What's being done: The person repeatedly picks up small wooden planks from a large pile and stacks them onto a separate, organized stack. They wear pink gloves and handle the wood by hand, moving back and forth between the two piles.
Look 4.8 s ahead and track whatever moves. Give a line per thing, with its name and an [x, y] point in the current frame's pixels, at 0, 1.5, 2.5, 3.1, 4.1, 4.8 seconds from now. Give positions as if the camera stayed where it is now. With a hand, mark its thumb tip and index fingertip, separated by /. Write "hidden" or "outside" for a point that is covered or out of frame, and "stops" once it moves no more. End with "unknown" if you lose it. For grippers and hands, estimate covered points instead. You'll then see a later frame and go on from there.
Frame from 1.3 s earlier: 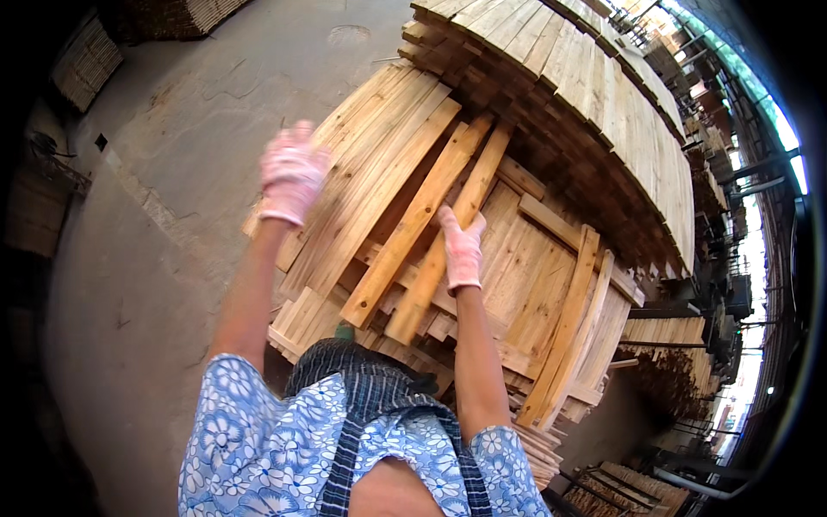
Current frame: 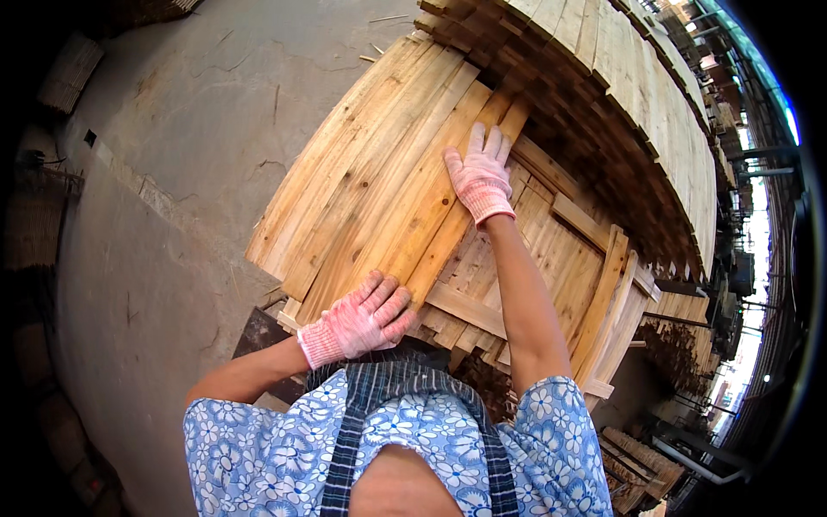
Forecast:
orange knotty plank: [426, 207] [454, 203] [454, 203] [454, 203] [454, 203] hidden
orange wooden plank: [459, 217] [457, 225] [486, 229] [486, 229] [486, 229] hidden
tan wooden plank: [598, 308] [598, 308] [598, 308] [597, 314] [518, 242] [534, 291]
left hand: [395, 331]/[410, 310] [288, 172]/[266, 138] [381, 278]/[388, 229] [402, 271]/[403, 226] [405, 272]/[402, 224] [498, 400]/[509, 388]
right hand: [447, 148]/[480, 124] [453, 171]/[491, 156] [594, 326]/[610, 320] [573, 329]/[607, 304] [504, 230]/[533, 206] [597, 399]/[613, 397]

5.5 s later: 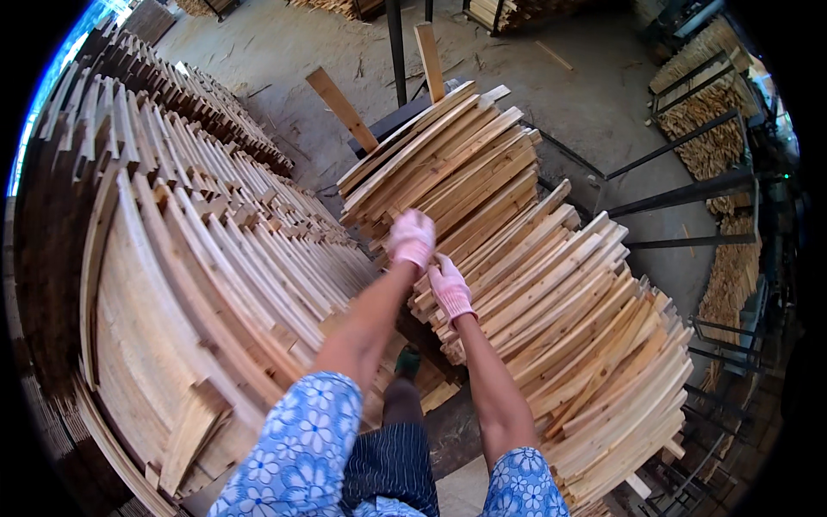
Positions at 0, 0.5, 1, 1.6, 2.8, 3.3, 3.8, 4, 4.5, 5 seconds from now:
bundle of wooden planks: [420, 155] [410, 164] [439, 162] [471, 181] [510, 324] [79, 426] [114, 419] [119, 428] [118, 476] [116, 461]
yellowish wooden plank: hidden hidden hidden hidden hidden hidden hidden hidden [85, 352] [124, 428]
left hand: [426, 215]/[417, 218] [333, 158]/[330, 166] [386, 187]/[386, 196] [453, 207]/[422, 197] [475, 399]/[449, 331] outside/[188, 374] [112, 426]/[122, 386] [124, 422]/[131, 393] [112, 466]/[111, 446] [116, 466]/[119, 442]
right hand: [432, 264]/[436, 254] [429, 199]/[447, 183] [428, 181]/[460, 200] [477, 216]/[461, 218] [547, 394]/[518, 365] outside/[276, 401] [141, 419]/[125, 334] [154, 430]/[100, 372] [128, 414]/[76, 369] [120, 456]/[110, 426]

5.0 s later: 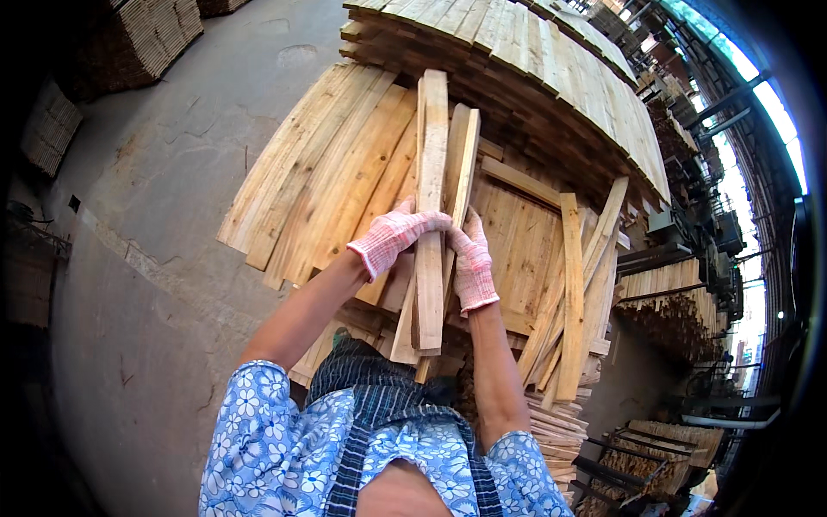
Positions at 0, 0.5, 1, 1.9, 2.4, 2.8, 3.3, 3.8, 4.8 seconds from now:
bundle of wooden planks: [434, 213] [362, 192] [343, 186] [459, 208] [445, 213] hidden hidden hidden hidden
pale wooden plank: hidden [441, 218] [442, 222] [431, 198] hidden hidden hidden hidden hidden
yellowish wooden plank: [571, 295] [571, 295] [571, 295] [567, 283] [495, 242] [457, 224] [461, 224] [461, 224] hidden
light wooden plank: hidden hidden hidden hidden [572, 282] [572, 282] [572, 282] [557, 293] [496, 231]
long pale plank: [588, 265] [588, 265] [588, 265] [588, 265] [588, 265] [588, 265] [582, 280] [621, 327] [586, 320]
left hand: [448, 223]/[429, 206] [359, 213]/[341, 178] [342, 210]/[330, 166] [460, 237]/[458, 197] [455, 208]/[447, 177] [244, 177]/[244, 162] [509, 275]/[510, 251] [551, 280]/[545, 242] [485, 224]/[485, 186]
right hand: [446, 224]/[458, 201] [430, 198]/[465, 190] [432, 196]/[457, 190] [562, 301]/[580, 273] [488, 225]/[514, 201] [446, 190]/[471, 186] [576, 258]/[597, 246] [628, 291]/[632, 273] [584, 307]/[592, 296]

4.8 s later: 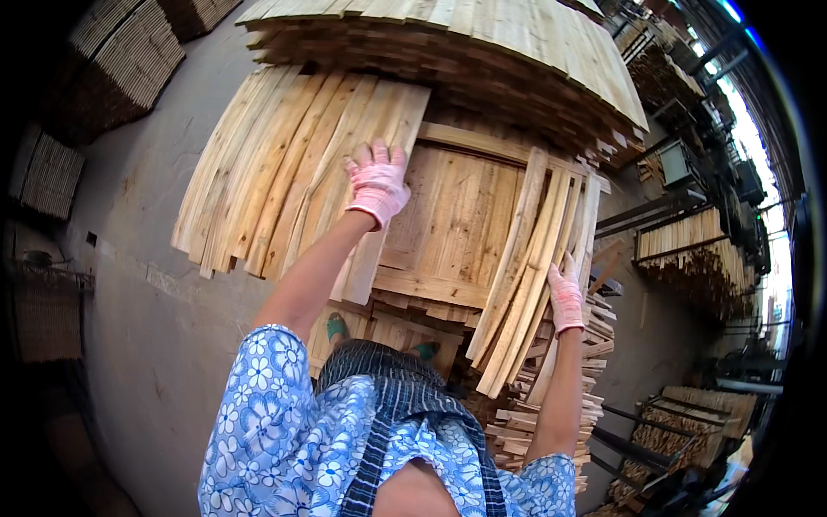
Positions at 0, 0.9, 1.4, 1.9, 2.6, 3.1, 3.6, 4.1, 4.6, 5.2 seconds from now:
long pale plank: [549, 278] [426, 212] [411, 203] [398, 193] [398, 193] [398, 193] hidden hidden hidden hidden
thick wooden slat: hidden hidden hidden [505, 247] [511, 261] [515, 270] [396, 208] [343, 196] [311, 184] [230, 204]
brown wooden plank: hidden hidden hidden [524, 280] [524, 280] [524, 280] [496, 269] [439, 201] [427, 196] [427, 196]
pale narrow slats: hidden hidden hidden [536, 275] [572, 284] [572, 283] [574, 279] [574, 279] [573, 267] [505, 191]
left hand: [403, 187]/[394, 149] [210, 173]/[203, 177] [209, 169]/[196, 163] [512, 249]/[502, 206] [528, 264]/[532, 216] [527, 275]/[533, 232] [408, 217]/[403, 163] [359, 200]/[350, 171] [316, 194]/[308, 163] [229, 202]/[241, 193]
right hand: [549, 263]/[562, 249] [425, 187]/[457, 176] [401, 185]/[423, 169] [532, 250]/[560, 237] [557, 258]/[582, 238] [560, 246]/[587, 231] [488, 230]/[521, 215] [450, 184]/[457, 167] [559, 242]/[583, 224] [501, 197]/[509, 160]

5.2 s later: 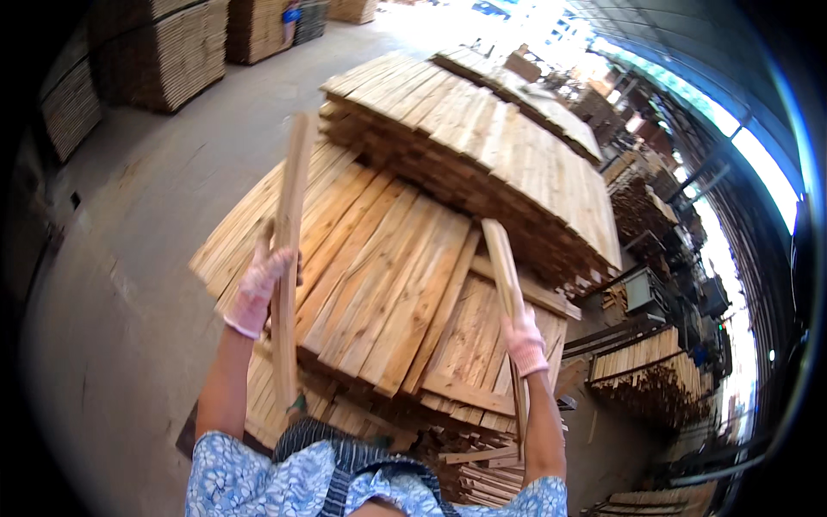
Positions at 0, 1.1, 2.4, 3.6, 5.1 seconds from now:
thick wooden slat: [287, 256] [269, 343] [220, 297] [283, 383] [277, 275]
pale narrow slats: [514, 317] [375, 181] [382, 184] stops
left hand: [291, 255]/[296, 250] [279, 341]/[302, 343] [227, 322]/[223, 301] [295, 377]/[307, 372] [290, 289]/[309, 268]
right hand: [501, 320]/[514, 291] [367, 187]/[359, 162] [365, 260]/[367, 233] [369, 402]/[358, 365] [356, 335]/[340, 307]

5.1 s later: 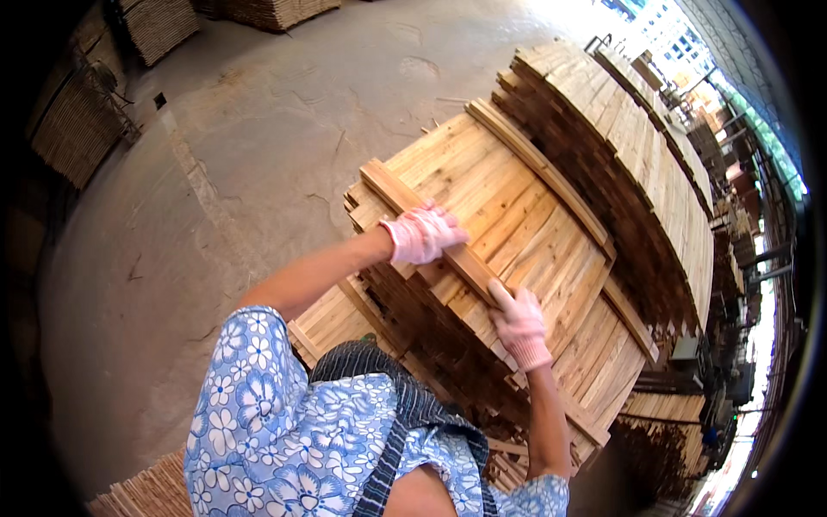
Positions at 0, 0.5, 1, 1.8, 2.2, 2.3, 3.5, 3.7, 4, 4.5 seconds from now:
thick wooden slat: [439, 242] [474, 274] [563, 354] hidden hidden hidden hidden hidden hidden hidden
flat brown slat: hidden hidden [602, 391] [602, 391] [598, 388] [597, 393] [594, 420] [561, 428] [554, 431] hidden
short tan plank: hidden hidden [582, 468] [564, 463] [561, 458] [561, 457] [571, 472] [571, 470] [568, 468] hidden
left hand: [441, 257]/[465, 239] [439, 221]/[451, 184] [523, 481]/[530, 475] [605, 393]/[607, 394] [610, 383]/[610, 382] [607, 391]/[608, 390] [589, 417]/[591, 403] [552, 425]/[562, 409] [545, 432]/[555, 413] [544, 432]/[544, 412]
right hand: [497, 319]/[492, 290] [555, 373]/[577, 357] [497, 450]/[499, 444] [510, 440]/[506, 446] [504, 434]/[505, 447] [501, 433]/[499, 446] [533, 453]/[530, 471] [537, 452]/[533, 470] [545, 446]/[540, 463] [542, 444]/[524, 457]

